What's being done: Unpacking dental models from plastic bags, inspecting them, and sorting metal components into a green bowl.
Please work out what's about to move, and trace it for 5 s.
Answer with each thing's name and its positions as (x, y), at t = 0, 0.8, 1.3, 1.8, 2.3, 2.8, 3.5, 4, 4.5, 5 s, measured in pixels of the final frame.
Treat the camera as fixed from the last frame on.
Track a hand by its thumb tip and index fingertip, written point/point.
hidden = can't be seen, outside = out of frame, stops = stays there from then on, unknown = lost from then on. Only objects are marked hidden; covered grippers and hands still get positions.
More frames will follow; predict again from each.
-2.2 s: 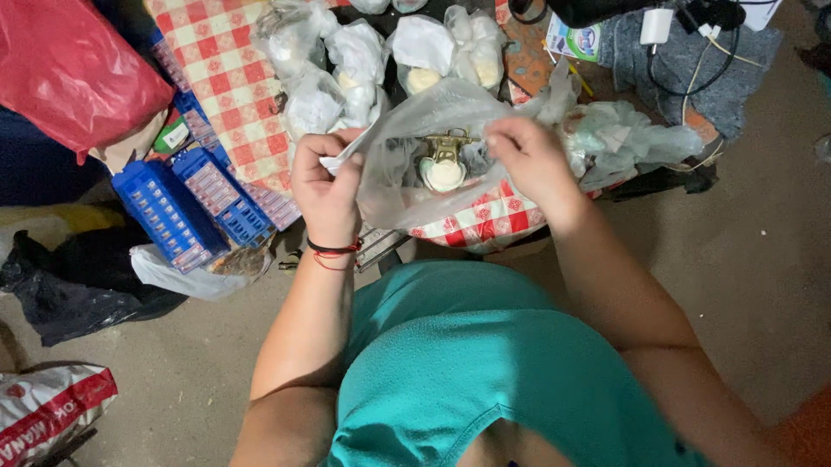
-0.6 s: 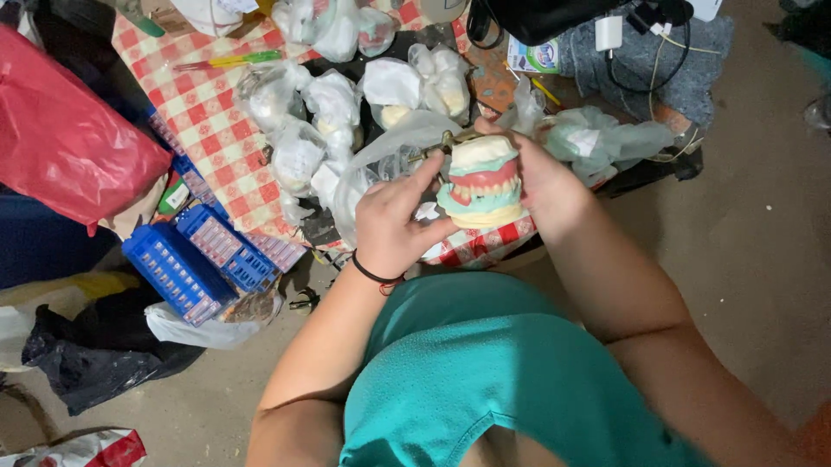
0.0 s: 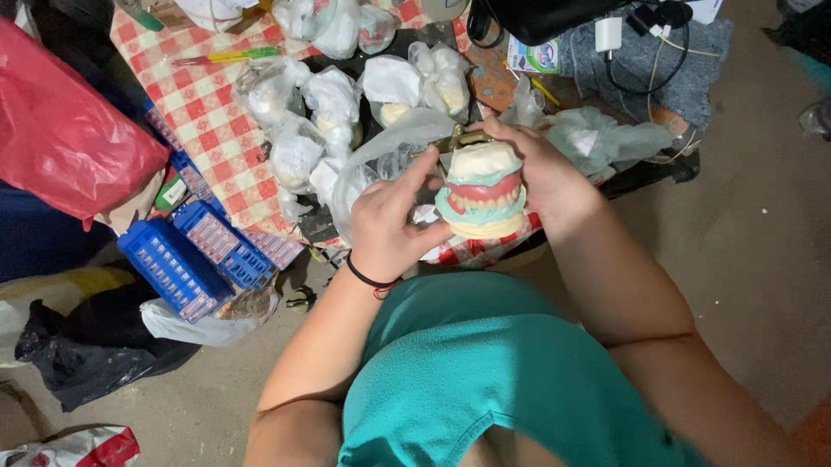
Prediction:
dental model on metal articulator: (482, 188) (466, 199) (445, 182) (447, 182) (446, 184) (450, 195) (443, 213) (442, 217) (428, 210) (430, 216)
white paper slip: (426, 215) (412, 217) (406, 266) (409, 269) (408, 272) (414, 271) hidden hidden hidden hidden
left hand: (467, 220)/(432, 152) (463, 240)/(438, 149) (444, 229)/(417, 138) (452, 228)/(427, 144) (451, 231)/(426, 146) (454, 245)/(431, 156) (460, 252)/(425, 166) (456, 245)/(424, 174) (441, 258)/(405, 164) (439, 254)/(414, 167)
right hand: (486, 118)/(466, 133) (470, 136)/(457, 174) (494, 209)/(510, 126) (461, 228)/(469, 154) (461, 222)/(466, 161) (459, 248)/(468, 165) (470, 227)/(473, 186) (466, 229)/(474, 197) (465, 288)/(458, 146) (443, 233)/(448, 176)

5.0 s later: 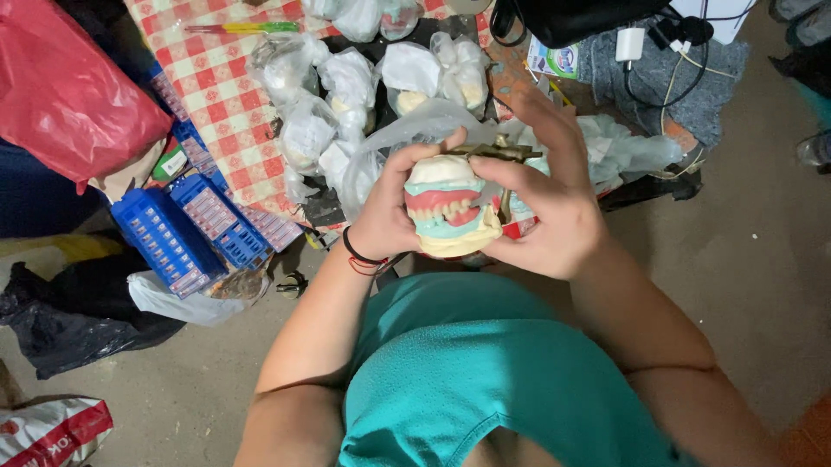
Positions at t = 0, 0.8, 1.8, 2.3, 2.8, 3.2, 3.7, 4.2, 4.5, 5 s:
dental model on metal articulator: (451, 205) (418, 194) (444, 178) (505, 182) (558, 173) (571, 175) (634, 198) (806, 274) outside outside
large translucent plastic bag: (403, 140) (403, 140) (403, 140) (403, 140) (458, 147) (484, 140) (479, 158) (586, 170) outside outside
white paper slip: hidden hidden (411, 231) (421, 194) (434, 164) (449, 169) hidden hidden hidden hidden
left hand: (453, 245)/(438, 154) (457, 214)/(445, 150) (453, 212)/(431, 128) (458, 187)/(445, 109) (418, 161)/(416, 154) (461, 259)/(450, 189) (416, 170)/(415, 141) (484, 169)/(475, 141) (668, 155)/(646, 133) outside
right hand: (461, 223)/(474, 165) (385, 237)/(431, 152) (536, 98)/(482, 105) (532, 141)/(482, 144) (587, 133)/(555, 137) (607, 149)/(558, 147) (682, 179)/(634, 175) outside/(830, 258) outside outside

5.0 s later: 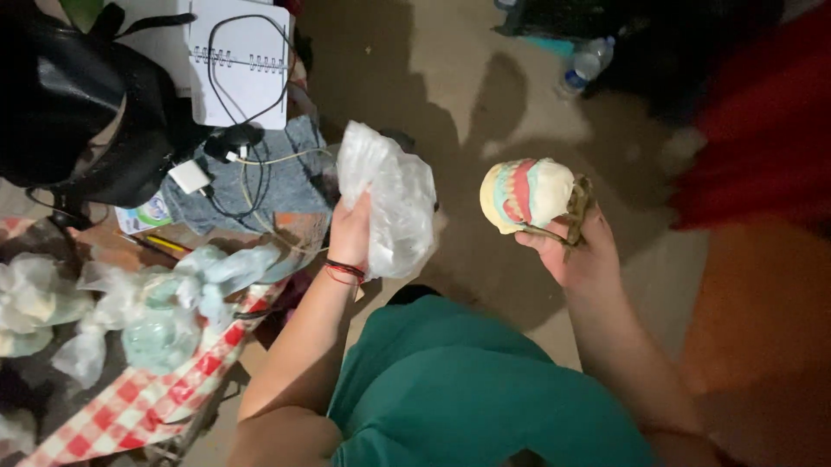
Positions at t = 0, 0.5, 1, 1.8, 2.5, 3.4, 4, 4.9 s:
dental model on metal articulator: (532, 196) outside outside outside outside outside outside outside
large translucent plastic bag: (387, 197) outside outside outside outside outside outside outside
left hand: (372, 191)/(373, 180) (445, 61)/(428, 25) outside outside outside outside outside outside
right hand: (595, 211)/(564, 187) outside outside outside outside outside outside outside

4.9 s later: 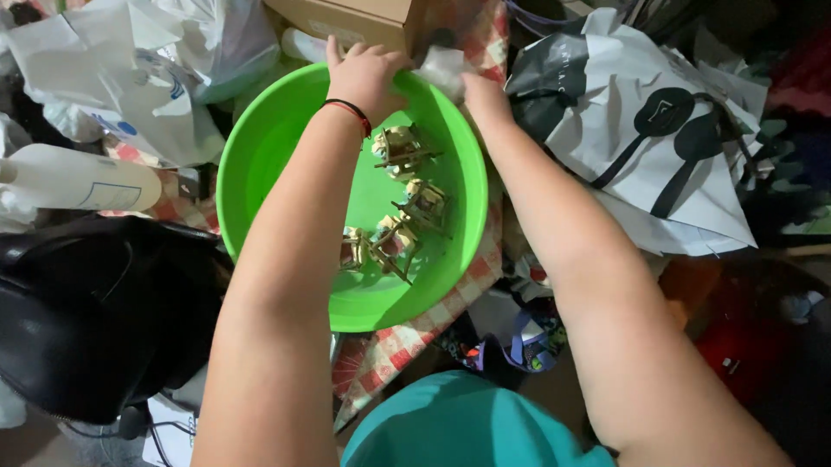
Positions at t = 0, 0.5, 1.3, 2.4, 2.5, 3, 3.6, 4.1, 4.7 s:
left hand: (405, 107)/(411, 68) (409, 98)/(404, 71) (388, 95)/(409, 53) outside outside outside outside outside outside
right hand: (464, 91)/(457, 90) (440, 101)/(441, 100) (458, 103)/(451, 71) outside outside outside outside outside outside

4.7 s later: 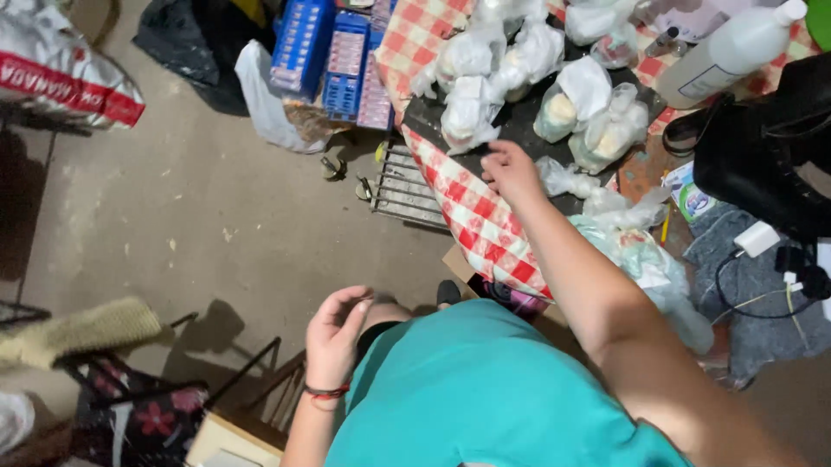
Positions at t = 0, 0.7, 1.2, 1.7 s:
small bagged dental model with paper label: (469, 114) (472, 120) (501, 124) (511, 127)
left hand: (364, 305)/(366, 292) (388, 145)/(397, 140) (483, 146)/(497, 132) (508, 132)/(504, 131)
right hand: (485, 160)/(489, 150) (488, 150)/(493, 150) (513, 142)/(514, 149) (516, 157)/(523, 144)

